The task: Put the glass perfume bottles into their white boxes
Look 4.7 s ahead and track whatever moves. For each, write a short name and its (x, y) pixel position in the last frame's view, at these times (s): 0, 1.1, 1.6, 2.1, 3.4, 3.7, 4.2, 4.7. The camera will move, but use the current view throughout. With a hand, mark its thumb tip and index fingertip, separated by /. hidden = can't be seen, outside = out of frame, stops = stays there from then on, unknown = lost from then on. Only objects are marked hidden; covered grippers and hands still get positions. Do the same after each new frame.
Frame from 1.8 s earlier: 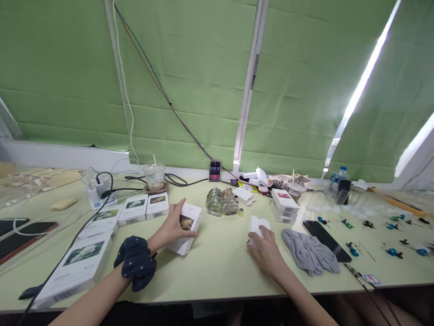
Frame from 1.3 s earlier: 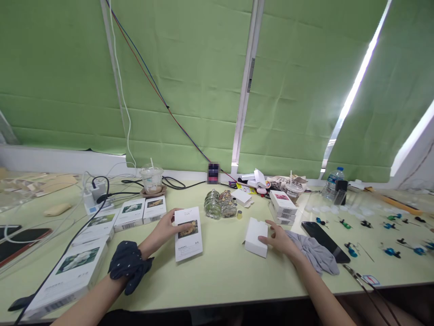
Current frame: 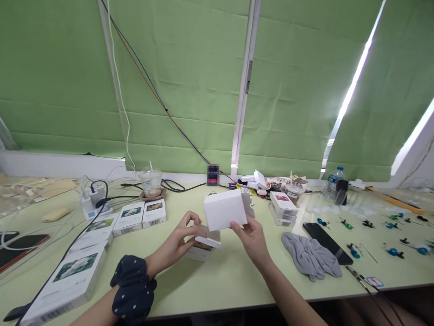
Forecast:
white perfume box with yellow flower picture: (203, 246) (205, 248) (205, 249) (203, 248) (201, 244) (202, 243) (208, 245) (259, 229)
plain white cardboard insert: (225, 209) (225, 225) (223, 224) (219, 223) (207, 225) (207, 225) hidden hidden
left hand: (200, 236)/(206, 242) (200, 237)/(211, 241) (201, 238)/(210, 243) (200, 235)/(208, 240) (196, 230)/(202, 234) (198, 230)/(201, 235) (204, 230)/(205, 229) (179, 230)/(179, 214)
right hand: (235, 222)/(231, 215) (236, 234)/(229, 219) (233, 231)/(226, 223) (230, 232)/(224, 225) (222, 239)/(215, 233) (221, 251)/(212, 236) (215, 255)/(229, 220) (269, 233)/(265, 231)

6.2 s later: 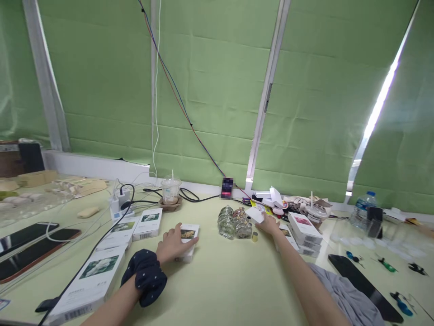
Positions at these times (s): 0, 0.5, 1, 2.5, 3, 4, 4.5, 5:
white perfume box with yellow flower picture: (187, 239) (189, 238) (208, 240) (220, 251) (219, 253) (225, 256) (232, 253) (235, 253)
plain white cardboard insert: (256, 215) (258, 209) (263, 207) (236, 238) (233, 243) (235, 250) (233, 240) hidden
left hand: (195, 238)/(181, 227) (196, 235)/(188, 223) (204, 235)/(207, 227) (216, 240)/(215, 254) (217, 241)/(212, 254) (221, 248)/(219, 261) (222, 242)/(221, 254) (221, 241)/(225, 236)
right hand: (257, 224)/(263, 213) (260, 212)/(265, 206) (269, 217)/(270, 211) (247, 249)/(242, 233) (245, 257)/(237, 242) (246, 257)/(234, 248) (246, 240)/(247, 225) (240, 256)/(234, 229)

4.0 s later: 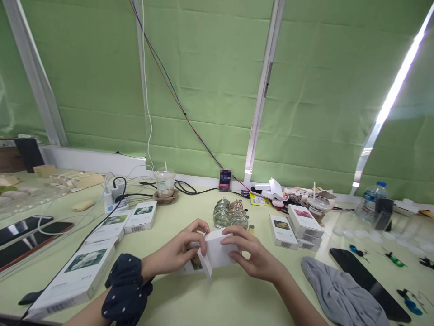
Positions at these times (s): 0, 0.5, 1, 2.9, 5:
white perfume box with yellow flower picture: (197, 261) (205, 257) (213, 254) (279, 224) (279, 222)
white perfume box with white flower picture: (79, 271) (79, 271) (79, 271) hidden (189, 242)
plain white cardboard insert: (220, 248) (220, 237) hidden hidden hidden
plain white cardboard insert: (276, 188) (276, 188) (276, 188) (276, 188) (265, 176)
left hand: (206, 245)/(204, 259) (206, 240)/(207, 251) (208, 237)/(213, 232) unknown
right hand: (234, 254)/(221, 246) (235, 237)/(238, 220) (227, 253)/(225, 223) (265, 236)/(265, 229) (259, 182)/(275, 167)

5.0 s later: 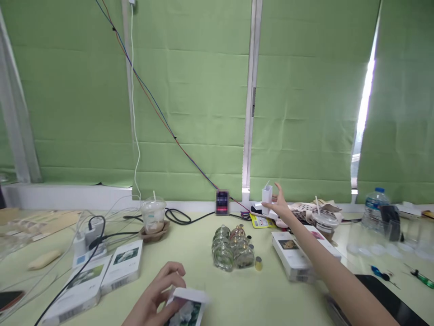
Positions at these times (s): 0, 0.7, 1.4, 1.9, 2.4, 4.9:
white perfume box with white flower picture: (184, 310) (225, 316) (223, 311) (221, 298) (195, 279) (290, 239)
plain white cardboard insert: (267, 197) (246, 269) (239, 276) (218, 287) hidden hidden
left hand: (185, 296)/(184, 302) (220, 315)/outside (223, 317)/(240, 316) (217, 303)/(228, 306) (185, 262)/(181, 256) (142, 272)/(135, 258)
right hand: (262, 203)/(275, 185) (245, 268)/(252, 239) (231, 281)/(253, 249) (224, 296)/(224, 282) outside/(212, 288) (274, 291)/(263, 292)

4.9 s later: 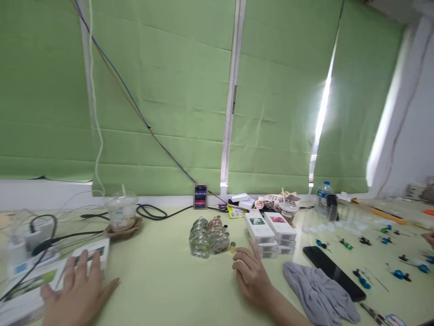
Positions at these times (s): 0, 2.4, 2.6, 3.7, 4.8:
white perfume box with white flower picture: (92, 261) hidden (156, 271) (198, 314) outside
plain white cardboard insert: (239, 197) (240, 195) (239, 185) (210, 250) (220, 278)
right hand: (244, 269)/(235, 271) (233, 187)/(236, 187) (233, 188)/(234, 188) (215, 280)/(213, 263) (223, 265)/(215, 255)

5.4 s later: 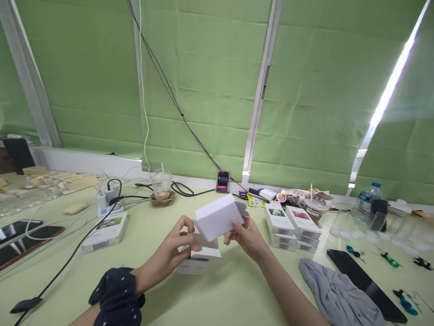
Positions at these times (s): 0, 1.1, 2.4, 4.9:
white perfume box with white flower picture: (198, 259) (195, 258) (197, 261) (299, 216)
white perfume box with light green picture: (106, 230) (106, 230) (106, 230) (162, 225)
plain white cardboard insert: (220, 218) (214, 234) (208, 238) hidden
left hand: (197, 245)/(198, 256) (195, 242)/(198, 252) (199, 243)/(201, 248) (163, 238)/(170, 225)
right hand: (234, 220)/(230, 216) (221, 235)/(222, 230) (216, 239)/(215, 237) unknown

